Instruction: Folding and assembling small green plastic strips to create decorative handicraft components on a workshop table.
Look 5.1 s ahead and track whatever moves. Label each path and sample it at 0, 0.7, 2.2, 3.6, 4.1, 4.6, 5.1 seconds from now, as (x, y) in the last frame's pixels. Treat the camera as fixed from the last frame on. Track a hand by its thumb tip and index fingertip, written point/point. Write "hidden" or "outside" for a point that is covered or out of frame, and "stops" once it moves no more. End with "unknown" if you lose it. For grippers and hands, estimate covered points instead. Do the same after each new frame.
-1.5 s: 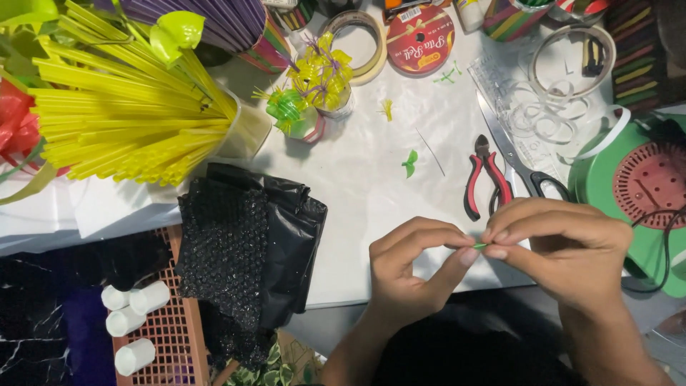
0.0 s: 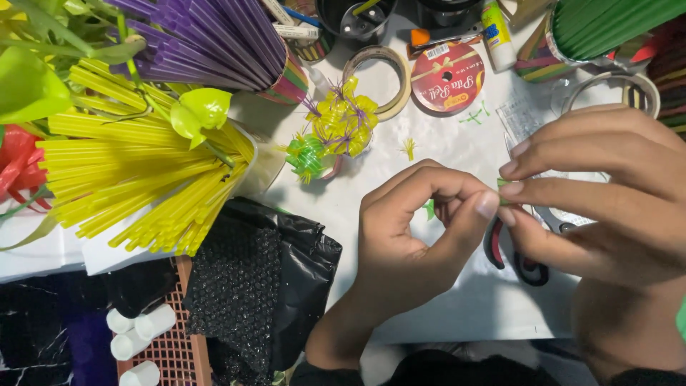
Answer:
small green plastic strip with thin stem: (504, 190) hidden (525, 197) (541, 174) (521, 196) (521, 260) hidden
green woven plastic leaf piece: (430, 209) hidden hidden (431, 205) (446, 206) (486, 253) (500, 267)
left hand: (486, 193)/(482, 211) (500, 204)/(496, 192) (503, 193)/(497, 188) (413, 212)/(423, 203) (434, 214)/(434, 194) (467, 260)/(477, 258) (473, 263)/(485, 265)
right hand: (497, 204)/(509, 190) (499, 199)/(504, 186) (511, 196)/(514, 180) (524, 164)/(531, 162) (506, 202)/(511, 195) (506, 260)/(499, 253) (538, 263)/(538, 279)

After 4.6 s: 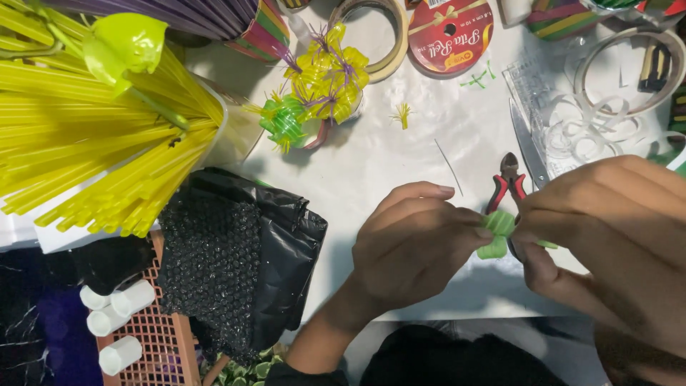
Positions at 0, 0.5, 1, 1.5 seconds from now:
green woven plastic leaf piece: (496, 234) (508, 249) (517, 253) (512, 236)
left hand: (471, 241)/(483, 238) (478, 244)/(492, 247) (491, 250)/(500, 249) (485, 242)/(496, 229)
right hand: (519, 242)/(510, 233) (549, 244)/(547, 261) (542, 271)/(551, 264) (552, 278)/(532, 234)

